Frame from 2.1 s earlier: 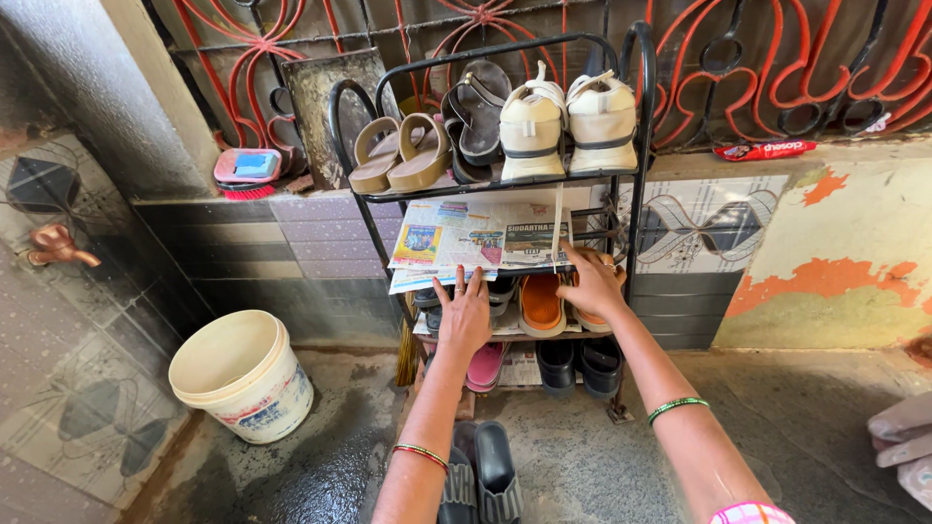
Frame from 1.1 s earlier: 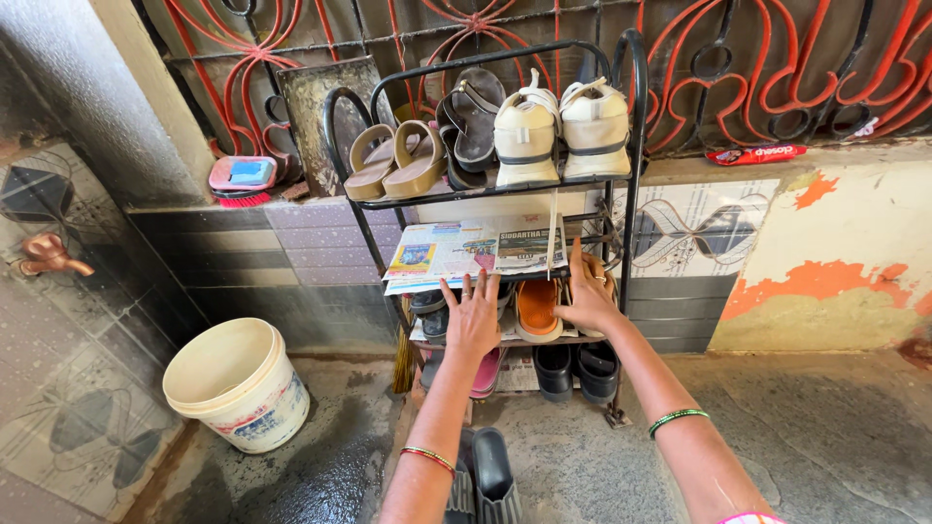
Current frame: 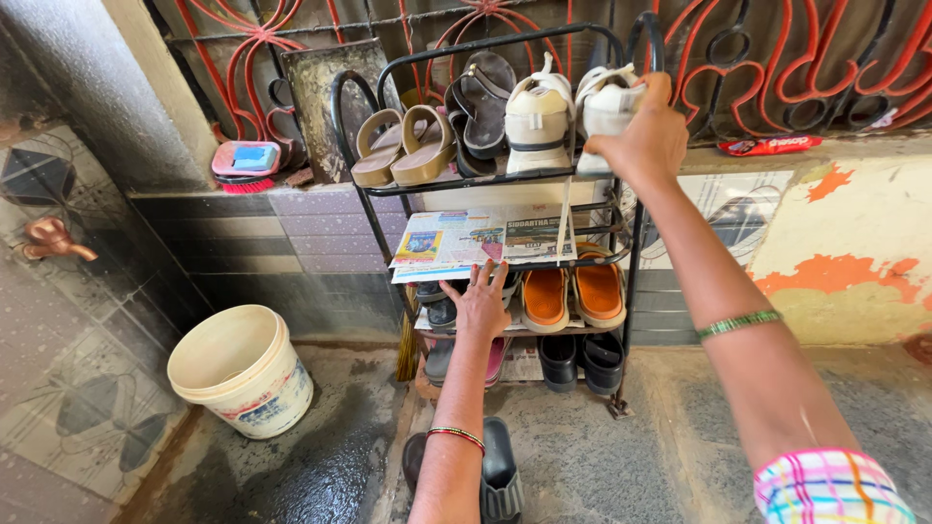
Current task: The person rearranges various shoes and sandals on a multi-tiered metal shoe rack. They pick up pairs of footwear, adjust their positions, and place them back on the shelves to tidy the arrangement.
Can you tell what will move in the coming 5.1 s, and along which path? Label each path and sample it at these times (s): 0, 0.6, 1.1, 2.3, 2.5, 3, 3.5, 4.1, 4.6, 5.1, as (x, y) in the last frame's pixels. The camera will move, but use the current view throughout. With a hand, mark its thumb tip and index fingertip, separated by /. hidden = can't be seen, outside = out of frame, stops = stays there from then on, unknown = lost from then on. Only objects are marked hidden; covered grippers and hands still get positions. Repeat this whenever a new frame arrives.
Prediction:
white sneaker: (607, 114) (625, 276) (586, 255) (608, 213) (597, 202) (599, 206) (600, 206) (620, 209) (589, 209) (593, 206)
right hand: (589, 145)/(646, 82) (635, 357)/(687, 320) (590, 319)/(634, 279) (531, 286)/(540, 292) (589, 189)/(585, 194) (584, 204)/(616, 189) (611, 183)/(619, 181) (577, 213)/(557, 196) (605, 190)/(606, 181) (578, 199)/(602, 203)

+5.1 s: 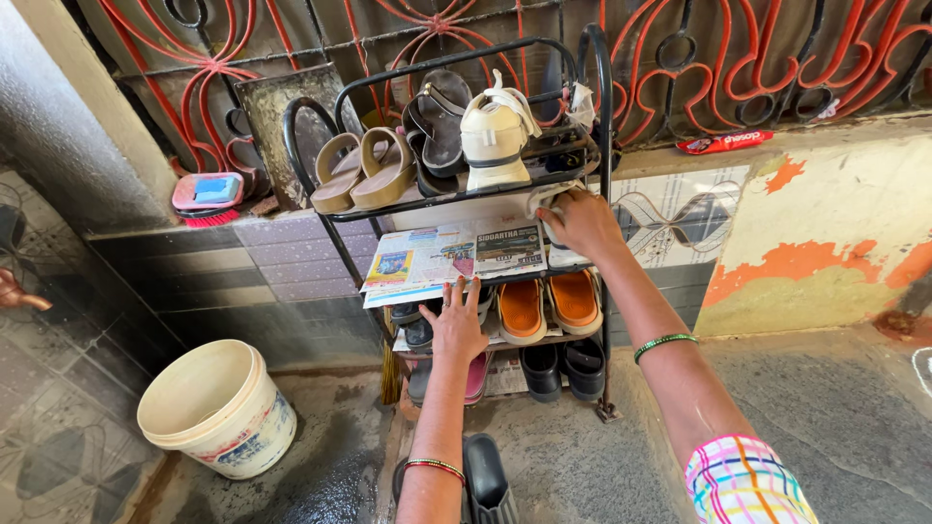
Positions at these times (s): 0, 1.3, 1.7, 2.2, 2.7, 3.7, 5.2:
white sneaker: (497, 138) (503, 122) (532, 220) (503, 253) (510, 220) (515, 229) (515, 229)
right hand: (539, 210)/(564, 211) (472, 179)/(521, 130) (529, 312)/(581, 276) (500, 305)/(545, 260) (496, 251)/(526, 206) (560, 288)/(546, 258) (548, 284)/(521, 258)

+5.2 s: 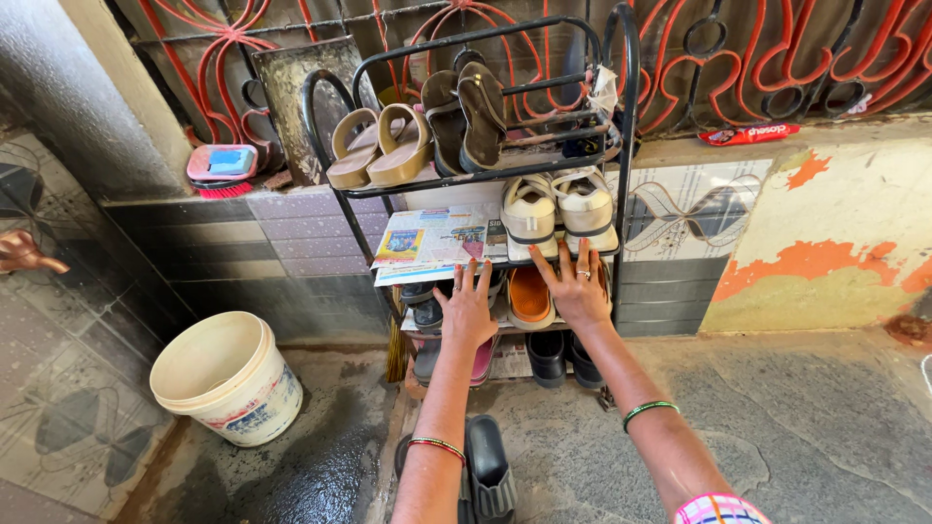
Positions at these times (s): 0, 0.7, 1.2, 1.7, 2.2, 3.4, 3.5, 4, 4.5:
tan sandal: (354, 150) (354, 150) (349, 149) (343, 140) (297, 163) (396, 238) stops
tan sandal: (400, 146) (400, 146) (400, 146) (400, 146) (400, 146) (400, 146) (400, 146) (399, 145) (360, 213)
left hand: (485, 322)/(486, 261) (441, 226)/(399, 219) (334, 170)/(341, 200) (328, 148)/(328, 165) (248, 254)/(238, 236) (391, 268)/(360, 273) (394, 247)/(349, 238) (413, 176)/(379, 161) (367, 272)/(336, 261)
right hand: (559, 273)/(533, 246) (559, 279)/(533, 249) (554, 278)/(532, 248) (553, 280)/(531, 250) (551, 282)/(534, 249) (544, 293)/(533, 248) (545, 293)/(533, 248) (547, 291)/(530, 249) (539, 303)/(533, 247)

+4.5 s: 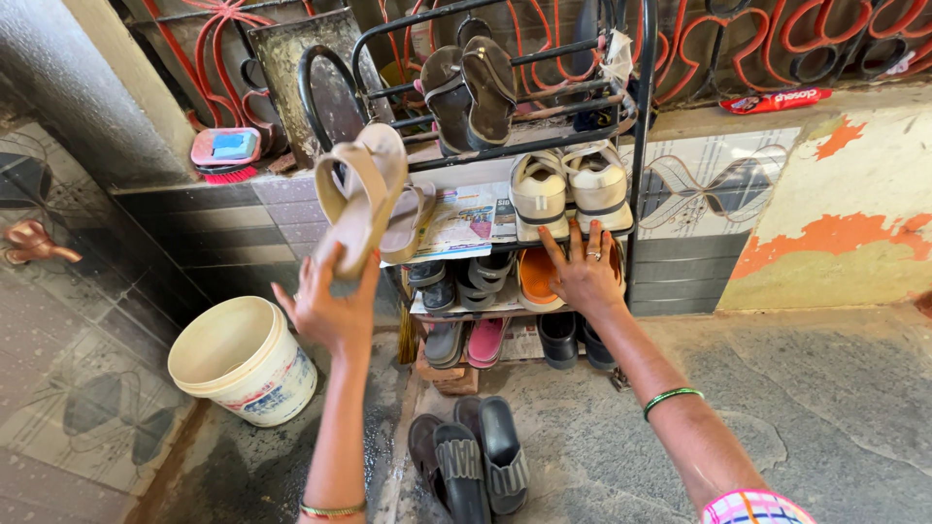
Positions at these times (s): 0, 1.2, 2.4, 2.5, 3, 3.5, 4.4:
tan sandal: (361, 196) (440, 232) (425, 218) (426, 221) (417, 219) stops
left hand: (371, 257)/(338, 247) (454, 284)/(424, 255) (450, 309)/(431, 265) (451, 309)/(426, 264) (421, 310)/(401, 257) (431, 293)/(433, 251) (452, 303)/(451, 258)
right hand: (550, 286)/(543, 228) (443, 269)/(457, 278) (437, 243)/(461, 222) (441, 246)/(458, 225) (466, 285)/(464, 246) (461, 299)/(461, 246) (459, 236)/(455, 217)

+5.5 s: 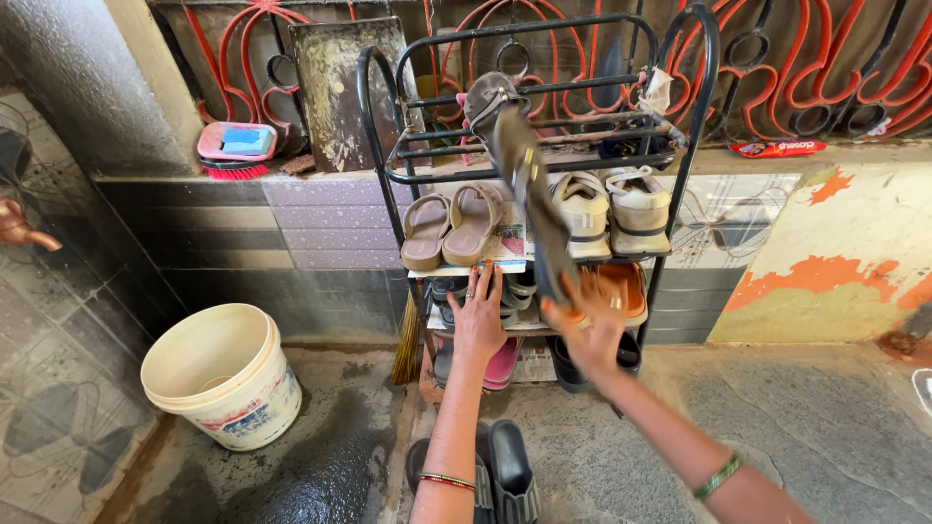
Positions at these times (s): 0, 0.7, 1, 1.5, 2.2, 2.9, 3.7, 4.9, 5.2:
dark flip-flop: (536, 204) (517, 221) (515, 215) (514, 238) stops
dark flip-flop: (491, 105) (491, 105) (491, 105) (498, 119) (481, 119) (537, 243) (525, 206) stops
left hand: (492, 324)/(495, 266) (491, 322)/(495, 267) (491, 323)/(496, 268) (490, 321)/(495, 267) (486, 320)/(495, 269) (492, 326)/(498, 270) (490, 326)/(496, 270) (492, 334)/(494, 324) (558, 344)/(567, 318)
right hand: (546, 307)/(562, 279) (504, 260)/(521, 249) (504, 258)/(514, 248) (516, 158)/(544, 117) (538, 159)/(555, 138) (563, 281)/(561, 281) (615, 291)/(618, 263) (621, 279)/(620, 270) (629, 281)/(621, 261)

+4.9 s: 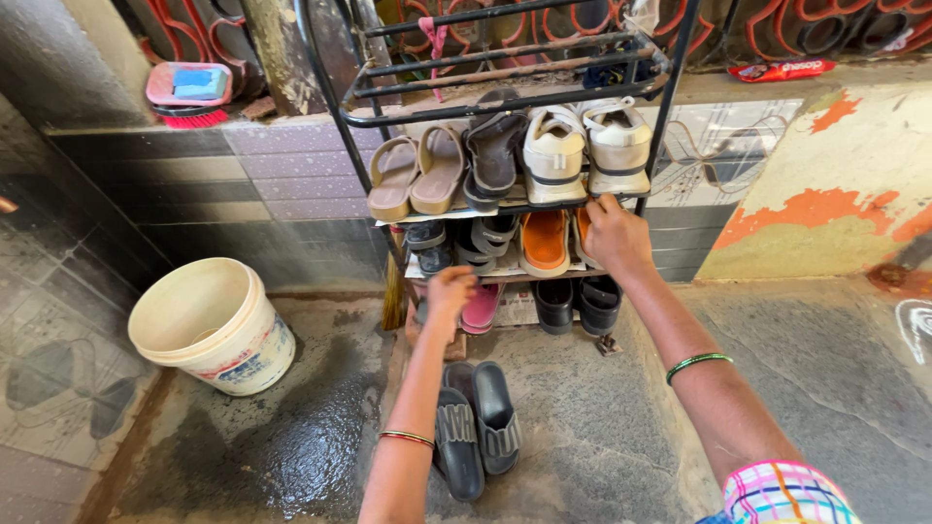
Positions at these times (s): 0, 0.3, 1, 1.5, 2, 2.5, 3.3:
orange and beige clog: (585, 237) (585, 237) (618, 229) (611, 231) (621, 229) (689, 240) (637, 24)
left hand: (468, 282)/(470, 272) (527, 291)/(537, 264) (589, 255)/(581, 205) (554, 250)/(539, 190) (566, 261)/(535, 194) (562, 264)/(533, 196) (575, 260)/(535, 195)
right hand: (594, 223)/(593, 212) (602, 224)/(594, 203) (613, 250)/(626, 221) (600, 269)/(619, 242) (615, 261)/(626, 241) (714, 295)/(727, 248) (624, 95)/(654, 56)

